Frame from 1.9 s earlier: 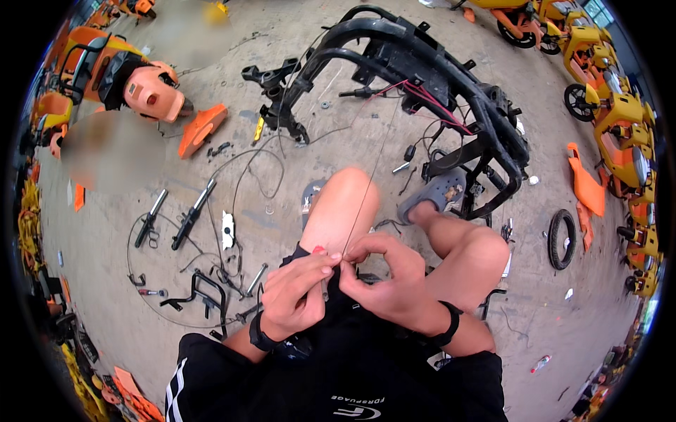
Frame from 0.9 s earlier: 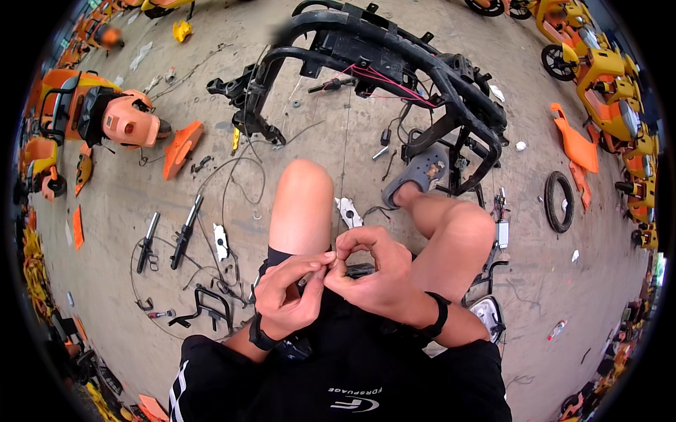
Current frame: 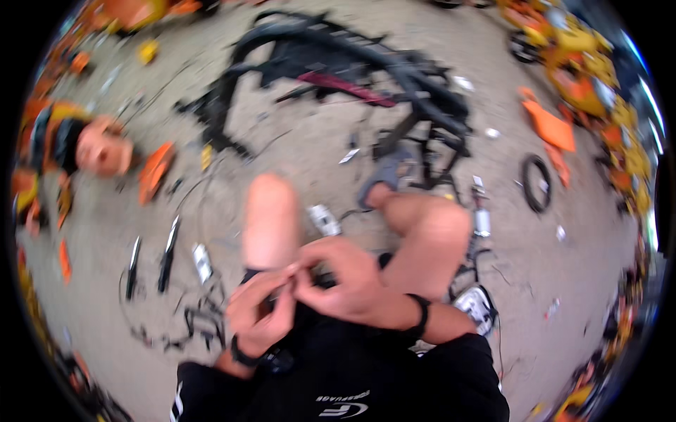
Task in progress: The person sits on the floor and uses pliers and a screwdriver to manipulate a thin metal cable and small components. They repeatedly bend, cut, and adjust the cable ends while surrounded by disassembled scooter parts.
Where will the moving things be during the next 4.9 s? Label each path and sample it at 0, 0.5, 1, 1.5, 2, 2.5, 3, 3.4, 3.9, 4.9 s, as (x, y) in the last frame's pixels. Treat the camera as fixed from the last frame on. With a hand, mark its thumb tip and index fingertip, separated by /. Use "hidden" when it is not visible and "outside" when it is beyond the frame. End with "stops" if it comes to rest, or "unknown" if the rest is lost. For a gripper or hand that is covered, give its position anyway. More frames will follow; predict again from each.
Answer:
red-handled screwdriver: (277, 287) (279, 285) (282, 283) (272, 290) (271, 288) (268, 286) (265, 285) (265, 282) (267, 285) (316, 280)
thin metal cable: (308, 180) (332, 163) (313, 187) (291, 196) (288, 194) (288, 195) (288, 195) (289, 189) (291, 191) (305, 213)
left hand: (282, 282)/(280, 273) (278, 276)/(269, 264) (287, 282)/(280, 276) (283, 285)/(273, 278) (282, 286)/(270, 277) (279, 285)/(268, 277) (278, 286)/(266, 277) (277, 283)/(267, 276) (275, 286)/(264, 279) (314, 278)/(313, 272)
right hand: (303, 272)/(310, 261) (295, 270)/(305, 255) (316, 268)/(318, 250) (300, 276)/(308, 262) (293, 265)/(292, 255) (292, 267)/(290, 256) (294, 266)/(296, 248) (293, 260)/(294, 244) (294, 265)/(293, 248) (331, 276)/(322, 284)

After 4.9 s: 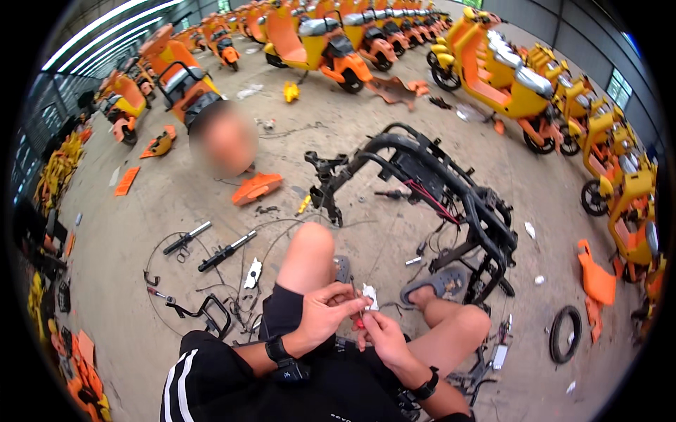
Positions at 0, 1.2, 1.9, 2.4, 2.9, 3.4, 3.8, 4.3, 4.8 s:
red-handled screwdriver: (357, 308) (346, 282) (324, 282) (325, 285) (321, 286) (325, 286) (330, 287) (331, 292) (332, 298)
thin metal cable: (378, 258) (366, 241) (366, 244) (377, 254) (365, 246) hidden hidden hidden hidden
left hand: (360, 301)/(361, 298) (334, 276)/(345, 272) (328, 280)/(327, 280) (330, 286)/(331, 285) (326, 281)/(326, 282) (335, 287)/(332, 290) (333, 284)/(331, 288) (337, 287)/(333, 297) (344, 295)/(337, 304)
right hand: (366, 314)/(356, 319) (356, 295)/(346, 301) (342, 302)/(345, 295) (344, 309)/(344, 305) (337, 312)/(337, 310) (333, 307)/(332, 301) (332, 305)/(331, 302) (340, 307)/(340, 302) (392, 305)/(386, 301)

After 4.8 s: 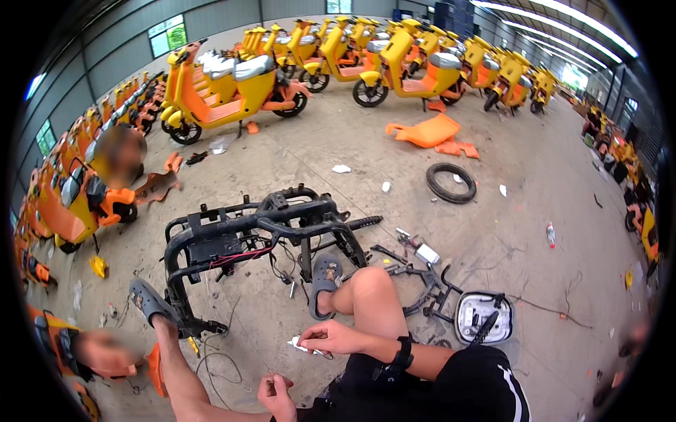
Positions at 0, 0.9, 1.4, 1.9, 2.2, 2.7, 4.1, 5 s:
left hand: (277, 370)/(283, 378) (257, 373)/(267, 382) (276, 361)/(287, 368) (261, 366)/(270, 365) (267, 352)/(273, 345) (265, 364)/(272, 360) (270, 380)/(273, 376) (268, 377)/(270, 372)
right hand: (305, 339)/(300, 340) (268, 363)/(269, 370) (292, 361)/(294, 365) (280, 351)/(283, 357) (286, 333)/(284, 339) (279, 353)/(278, 356) (288, 372)/(286, 365) (335, 335)/(319, 317)

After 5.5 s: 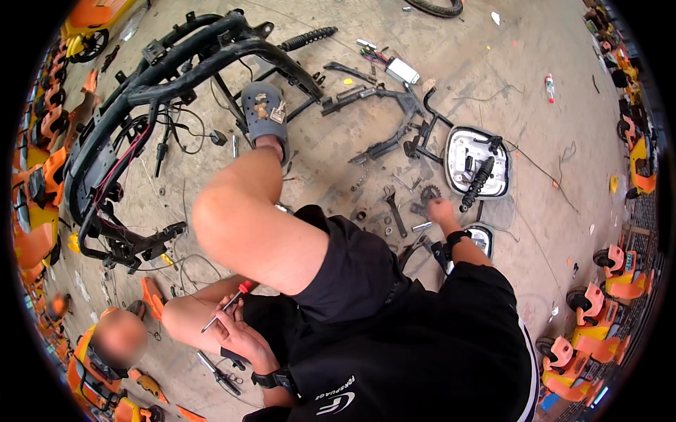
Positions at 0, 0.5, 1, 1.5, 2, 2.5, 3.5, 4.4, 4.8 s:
red-handled screwdriver: (227, 306) (225, 313) (229, 312) (243, 325) (231, 325) (220, 331) (211, 340) (217, 343) (217, 343)
thin metal cable: (182, 272) (185, 294) (194, 294) (184, 281) (174, 267) (169, 266) stops
small metal pin: hidden hidden (403, 195) (419, 171) (232, 319) (214, 319) (204, 331) stops
left hand: (216, 313)/(221, 302) (219, 317)/(223, 310) (224, 313)/(228, 307) (231, 324)/(231, 312) (230, 324)/(216, 304) (218, 324)/(208, 312) (212, 333)/(202, 317) (215, 333)/(212, 325) (216, 334)/(212, 327)
right hand: (428, 202)/(427, 203) (399, 202)/(403, 203) (406, 190)/(403, 194) (425, 169)/(415, 166) (235, 320)/(218, 306) (220, 324)/(217, 319) (215, 331)/(203, 327) stops

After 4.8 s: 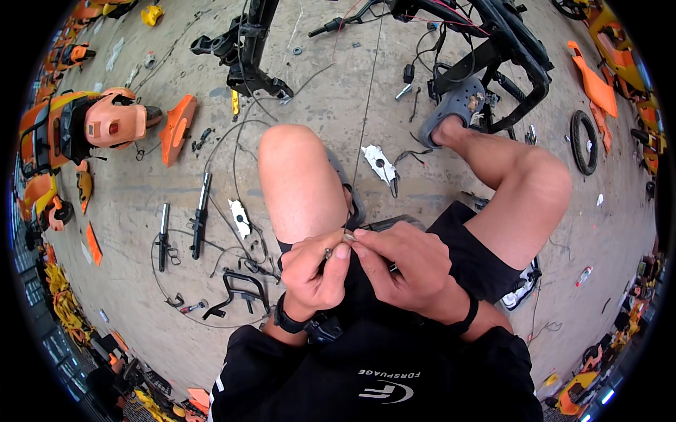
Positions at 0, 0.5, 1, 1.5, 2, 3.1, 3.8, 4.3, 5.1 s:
red-handled screwdriver: (327, 255) (324, 256) (322, 255) (324, 253) (314, 253) (334, 258) (337, 250) (355, 244) (349, 243)
thin metal cable: (365, 121) (359, 121) (353, 122) (356, 121) (352, 130) (364, 112) (358, 127) (372, 130) hidden
small metal pin: (349, 236) (341, 234) (336, 231) (334, 226) (341, 225) (361, 199) hidden hidden hidden
left hand: (342, 245)/(344, 233) (336, 243)/(336, 230) (330, 242)/(332, 224) (330, 241)/(331, 224) (329, 242)/(333, 230) (337, 241)/(343, 229) (340, 250)/(325, 240) (349, 243)/(345, 234) (360, 246)/(354, 237)
right hand: (361, 244)/(364, 231) (355, 239)/(356, 230) (351, 243)/(353, 233) (343, 236)/(346, 227) (354, 239)/(354, 225) (373, 215)/(373, 210) (379, 241)/(361, 241) (374, 252)/(364, 244) (369, 223)/(352, 223)

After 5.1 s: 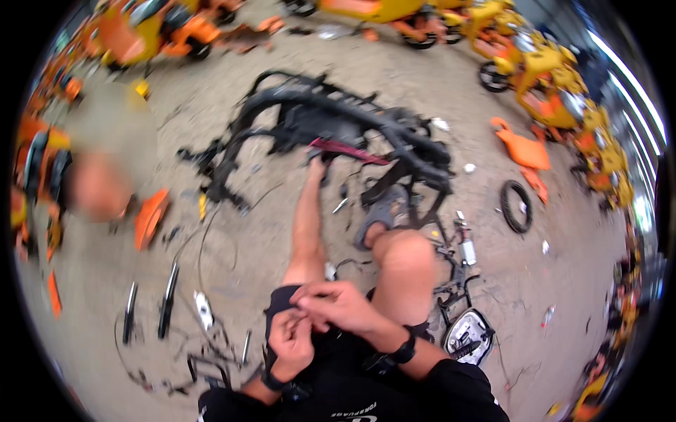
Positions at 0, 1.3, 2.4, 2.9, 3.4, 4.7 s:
red-handled screwdriver: (296, 316) hidden (289, 314) (290, 313) (299, 315) (238, 302)
thin metal cable: hidden hidden hidden hidden (296, 246) (259, 241)
left hand: (303, 319)/(298, 312) (262, 298)/(264, 295) (296, 314)/(293, 310) (280, 311)/(284, 306) (297, 320)/(291, 305) (245, 306)/(248, 299)
right hand: (306, 301)/(296, 302) (280, 294)/(281, 293) (314, 310)/(312, 322) (313, 318)/(301, 320) (324, 329)/(332, 317) (280, 289)/(279, 283)

